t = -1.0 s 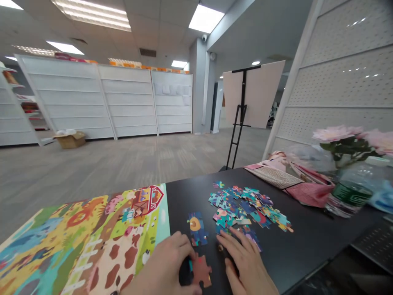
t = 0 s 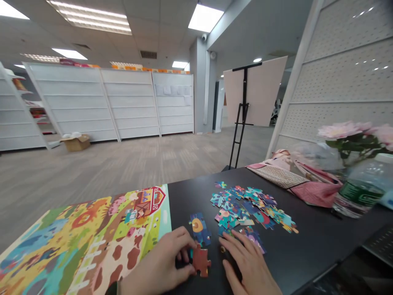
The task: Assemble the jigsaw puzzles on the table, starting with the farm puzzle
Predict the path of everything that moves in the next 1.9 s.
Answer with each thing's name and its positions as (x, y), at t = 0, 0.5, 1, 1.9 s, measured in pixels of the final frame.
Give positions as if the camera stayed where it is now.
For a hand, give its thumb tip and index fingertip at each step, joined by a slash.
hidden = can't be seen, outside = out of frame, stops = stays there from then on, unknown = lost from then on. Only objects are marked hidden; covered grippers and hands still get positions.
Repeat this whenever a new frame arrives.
brown puzzle piece with teal edge: (200, 261) (190, 244) (186, 245) (192, 244)
left hand: (187, 270)/(197, 257) (189, 245)/(189, 233) (183, 257)/(193, 244) (190, 255)/(197, 241)

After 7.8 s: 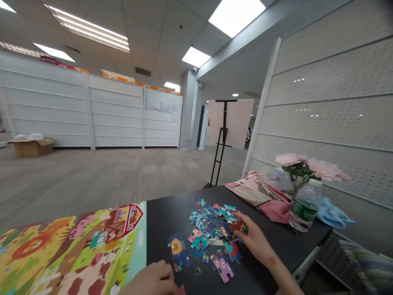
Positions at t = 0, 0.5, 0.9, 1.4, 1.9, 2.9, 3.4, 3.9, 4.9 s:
brown puzzle piece with teal edge: (181, 291) (181, 291) (181, 291) (181, 291) (181, 291) hidden hidden outside outside
plain brown puzzle piece: (236, 225) (229, 218) (190, 254) (171, 271) (174, 270) (174, 294) (175, 291) outside outside
purple puzzle piece: (222, 265) (222, 265) (222, 265) (222, 265) (222, 265) (222, 265) (222, 265) (222, 265) (242, 261)
left hand: outside (160, 272)/(169, 268) (167, 280)/(176, 257) (167, 264)/(173, 260) (171, 264)/(174, 253) outside/(181, 291) (162, 286)/(182, 286) (158, 289)/(178, 286) outside/(182, 291)
right hand: (238, 231)/(232, 215) (230, 214)/(228, 214) (194, 245)/(195, 249) (199, 251)/(193, 252) (195, 267)/(185, 258) unknown

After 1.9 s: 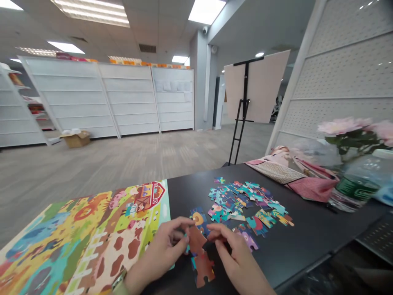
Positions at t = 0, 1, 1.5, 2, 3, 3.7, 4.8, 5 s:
brown puzzle piece with teal edge: (203, 269) hidden hidden (196, 285) (199, 282) (199, 283) (192, 279) (192, 279)
plain brown puzzle piece: (196, 240) (198, 260) (198, 258) (194, 260) (194, 262) (195, 257) (194, 260) (194, 260)
blue and reddish-brown puzzle piece: (256, 225) (256, 225) (256, 225) (256, 225) hidden (256, 235) (196, 240) (195, 239)
purple puzzle piece: (247, 238) (247, 238) (247, 238) (247, 238) (267, 236) hidden hidden hidden
left hand: (192, 235)/(195, 225) (185, 264)/(204, 258) (186, 251)/(204, 253) (183, 253)/(201, 253) (189, 280)/(205, 258) (192, 270)/(203, 250) (189, 240)/(192, 231) (188, 238)/(193, 232)

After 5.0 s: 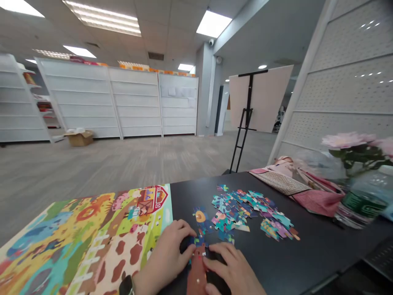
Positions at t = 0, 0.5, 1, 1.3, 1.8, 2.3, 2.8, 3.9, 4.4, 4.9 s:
brown puzzle piece with teal edge: (196, 287) (196, 287) (198, 284) (193, 269) (195, 265) (195, 265) (195, 265) (195, 265) (195, 265) hidden
blue puzzle piece with orange circle: (201, 219) (201, 219) (201, 219) (202, 220) (201, 227) (201, 224) (198, 221) stops
plain brown puzzle piece: (197, 269) (197, 269) (197, 264) (191, 249) (194, 251) stops
blue and reddish-brown puzzle piece: (199, 247) (201, 248) (199, 246) (190, 233) (191, 234) (191, 234) (191, 234) hidden hidden hidden
left hand: (191, 246)/(197, 240) (193, 252)/(200, 252) (193, 285)/(195, 256) (187, 265)/(192, 242) (187, 261)/(193, 240) (188, 267)/(193, 243) (188, 264)/(195, 244) (195, 271)/(200, 243) (192, 266)/(201, 242) (196, 263)/(200, 242)
right hand: (212, 289)/(201, 265) outside/(201, 264) (207, 284)/(202, 256) (215, 240)/(202, 224) (211, 243)/(200, 221) (207, 243)/(197, 218) (205, 236)/(196, 225) (244, 260)/(232, 241) (245, 249)/(240, 230) (235, 255)/(227, 235)

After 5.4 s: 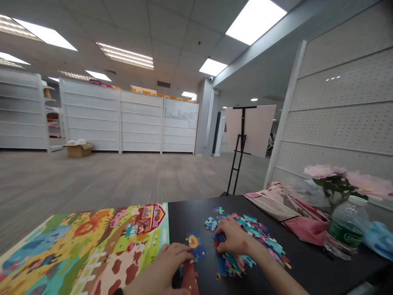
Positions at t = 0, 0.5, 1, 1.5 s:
blue puzzle piece with orange pattern: (219, 242) (201, 262) (200, 263) (200, 267)
left hand: outside/(195, 263) outside/(197, 255) outside/(197, 256) outside/(201, 267)
right hand: (221, 250)/(218, 239) (204, 260)/(200, 254) (202, 257)/(200, 260) (206, 263)/(200, 266)

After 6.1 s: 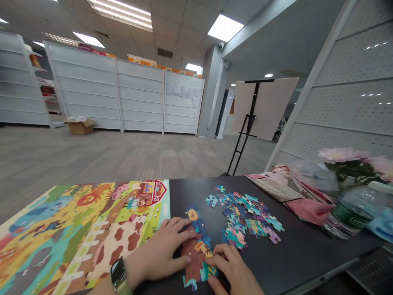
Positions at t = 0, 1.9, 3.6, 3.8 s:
left hand: (189, 263)/(201, 237) (182, 241)/(199, 236) (185, 239)/(193, 234) (187, 238)/(195, 234)
right hand: (216, 278)/(203, 265) (237, 249)/(232, 245) (242, 195)/(243, 193) (240, 199)/(241, 197)

